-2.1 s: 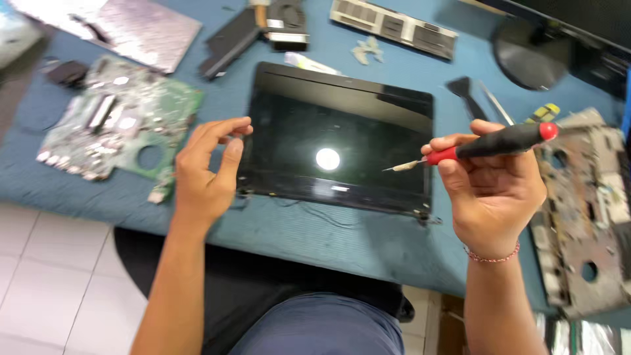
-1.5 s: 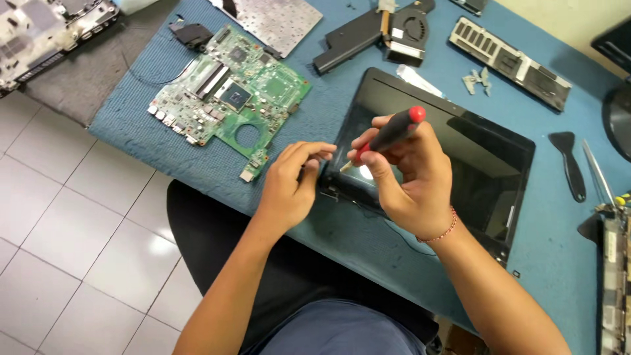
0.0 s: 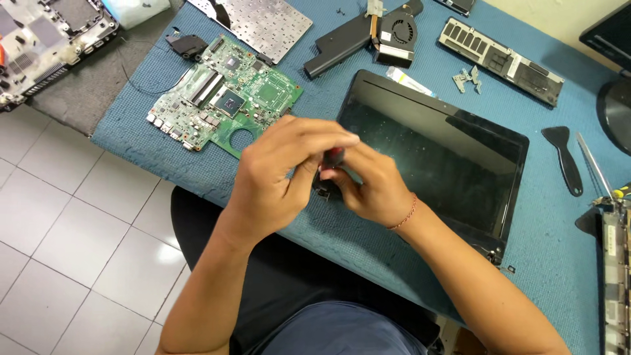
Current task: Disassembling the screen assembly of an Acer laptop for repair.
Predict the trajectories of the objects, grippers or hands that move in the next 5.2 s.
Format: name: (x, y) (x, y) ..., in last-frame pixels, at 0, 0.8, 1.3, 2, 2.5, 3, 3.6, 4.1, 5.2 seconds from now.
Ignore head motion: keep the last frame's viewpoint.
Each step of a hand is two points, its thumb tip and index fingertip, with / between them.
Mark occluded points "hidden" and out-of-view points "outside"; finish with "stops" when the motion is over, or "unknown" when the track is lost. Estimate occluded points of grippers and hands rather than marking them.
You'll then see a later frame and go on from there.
red and black screwdriver: (333, 159) (334, 160) (332, 148) (321, 171) (321, 150) (318, 163) (311, 169) (312, 160) (322, 175)
left hand: (323, 142)/(352, 139) (375, 166)/(332, 153) (313, 157)/(321, 131) (352, 168)/(321, 154) (320, 156)/(328, 127) (345, 171)/(326, 140) (344, 170)/(325, 139) (312, 167)/(318, 139) (346, 179)/(329, 157)
right hand: (328, 172)/(325, 166) (323, 172)/(333, 159) (331, 162)/(326, 141) (321, 178)/(320, 161) (326, 163)/(313, 136) (317, 176)/(313, 154) (312, 173)/(311, 155) (323, 165)/(308, 159) (313, 184)/(312, 170)

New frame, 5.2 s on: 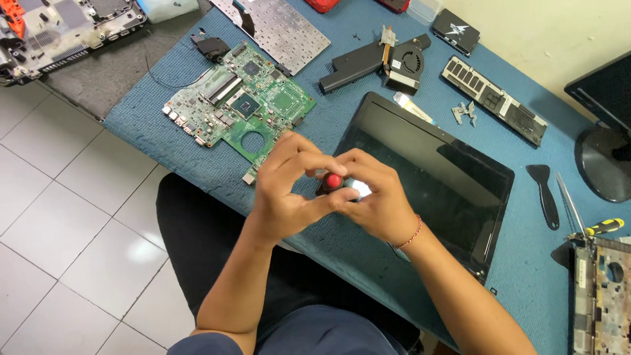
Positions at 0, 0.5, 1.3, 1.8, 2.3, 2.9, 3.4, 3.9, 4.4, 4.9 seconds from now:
red and black screwdriver: (333, 182) (337, 169) (419, 144) hidden hidden hidden hidden hidden outside outside
thin flat metal pry tool: (414, 108) (414, 108) (414, 108) (414, 108) (414, 108) (414, 108) (414, 108) (414, 108) (414, 108) (442, 121)
left hand: (358, 188)/(346, 166) (345, 176)/(342, 154) (339, 166)/(332, 143) (348, 166)/(347, 166) (342, 167)/(342, 161) (346, 166)/(348, 161) (348, 166)/(346, 166) (355, 175)/(350, 163) (406, 111)/(414, 72) (437, 132)/(443, 118)
right hand: (321, 191)/(322, 177) (331, 191)/(330, 164) (388, 159)/(395, 133) (439, 158)/(454, 131) (414, 165)/(417, 135) (406, 170)/(408, 143) (404, 171)/(409, 152) (409, 176)/(413, 160) outside/(607, 162) (586, 169)/(568, 175)

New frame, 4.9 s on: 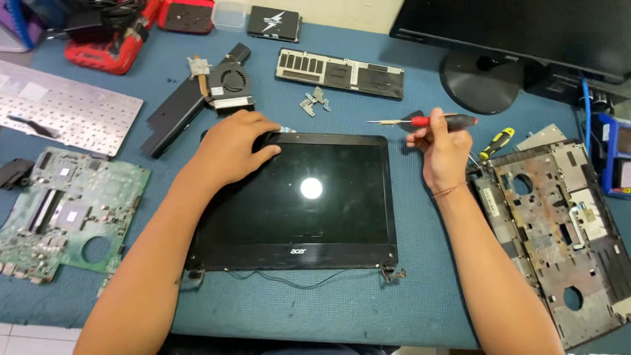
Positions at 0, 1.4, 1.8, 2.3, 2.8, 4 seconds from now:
red and black screwdriver: (426, 121) (367, 128) (370, 161) stops
black Acer laptop screen assembly: (296, 201) (299, 219) (293, 222) (285, 229) (294, 223) (294, 219)
thin flat metal pry tool: (285, 129) (273, 128) (276, 124) (328, 175) (380, 153) (420, 139)
left hand: (275, 148)/(278, 130) (259, 130)/(263, 128) (267, 134)/(266, 134) (312, 182)/(315, 180) (289, 163)/(289, 151) (283, 162)/(272, 137)
right hand: (438, 109)/(429, 120) (388, 144)/(384, 136) (393, 159)/(388, 149) (340, 186)/(336, 168) (378, 162)/(380, 166) (407, 160)/(421, 159)

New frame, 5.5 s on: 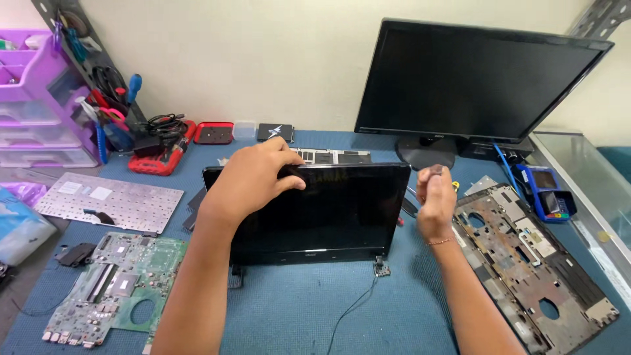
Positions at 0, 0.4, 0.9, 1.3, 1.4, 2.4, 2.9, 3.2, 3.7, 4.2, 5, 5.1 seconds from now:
black Acer laptop screen assembly: (310, 213) (297, 223) (286, 227) (276, 230) (276, 230) (280, 237) (301, 223) (308, 216) (302, 228) (299, 237) (294, 238) (293, 239)
thin flat metal pry tool: (436, 172) (383, 171) (346, 177) (332, 184) (332, 185) (328, 188) (328, 177) (327, 173) (335, 178) (341, 185) stops
left hand: (300, 184)/(297, 168) (296, 200)/(295, 180) (235, 197)/(244, 187) (235, 188)/(242, 192) (235, 190)/(243, 192) (275, 212)/(266, 196) (317, 204)/(313, 185) (323, 201)/(311, 182) (321, 208)/(310, 186) (321, 215)/(312, 192) (319, 210)/(314, 184) (319, 212)/(315, 180)
right hand: (437, 174)/(420, 179) (382, 173)/(379, 166) (354, 175)/(350, 174) (342, 180)/(338, 182) (339, 183)/(336, 184) (331, 187)/(341, 189) (336, 174)/(339, 178) (335, 171)/(335, 176) (332, 179)/(325, 180) (330, 186)/(324, 179) (330, 185)/(332, 177) (332, 183)/(332, 181)

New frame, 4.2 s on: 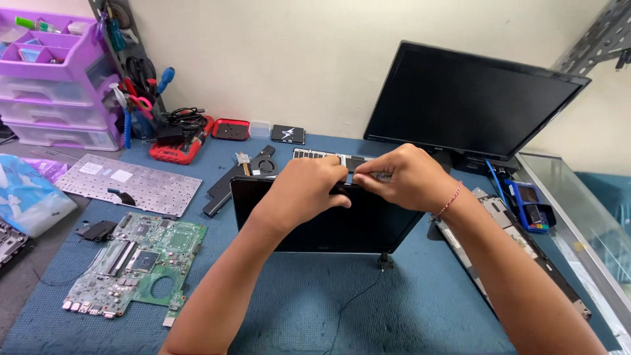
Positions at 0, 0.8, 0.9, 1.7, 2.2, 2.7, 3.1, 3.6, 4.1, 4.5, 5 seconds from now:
thin flat metal pry tool: (367, 177) (370, 176) (369, 176) (399, 175) (389, 174) (394, 174) (396, 173) (395, 174) (418, 181) (478, 149) (481, 161)
left hand: (344, 204)/(339, 184) (343, 201)/(341, 177) (342, 203)/(343, 173) (341, 183)/(342, 187) (344, 183)/(346, 185) (343, 182)/(344, 184) (344, 183)/(344, 184) (359, 204)/(354, 183) (354, 187)/(355, 184) (354, 185)/(358, 187) (407, 189)/(405, 198)
right hand: (357, 178)/(351, 172) (358, 177)/(358, 171) (360, 174)/(359, 174) (384, 173)/(377, 170) (382, 171)/(379, 173) (385, 173)/(389, 175) (380, 176)/(388, 174) (387, 178)/(389, 174) (420, 175)/(421, 178) (410, 180)/(420, 180) (417, 186)/(419, 186)

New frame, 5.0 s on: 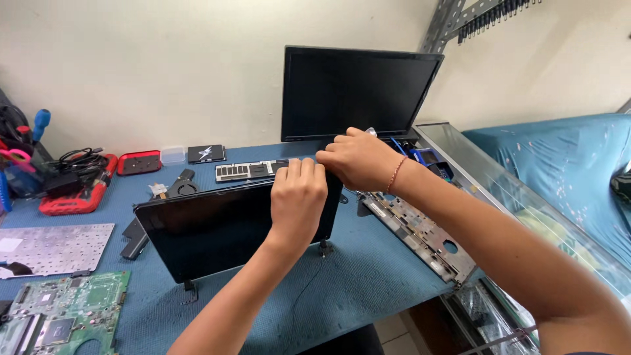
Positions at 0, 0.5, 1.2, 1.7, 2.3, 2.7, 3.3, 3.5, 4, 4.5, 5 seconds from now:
thin flat metal pry tool: (370, 132) (328, 161) (361, 157) (341, 160) (340, 163) (341, 170) (351, 191) (350, 196) (350, 204) (353, 208) (349, 223)
left hand: (315, 171)/(316, 179) (306, 168)/(309, 179) (317, 173)/(323, 167) (329, 170)/(328, 169) (331, 170)/(324, 174) (323, 175)/(320, 177) (318, 189)/(321, 173) (317, 191)/(323, 173) (318, 189)/(324, 170) (318, 187)/(323, 172) (314, 182)/(322, 169)
right hand: (327, 167)/(329, 167) (320, 163)/(324, 159) (354, 157)/(353, 158) (342, 158)/(345, 158) (342, 159)/(346, 161) (347, 168)/(343, 170) (347, 192)/(346, 194) (347, 197)/(344, 197) (345, 199)/(342, 204) (340, 204)/(342, 211) (341, 222)/(342, 224)

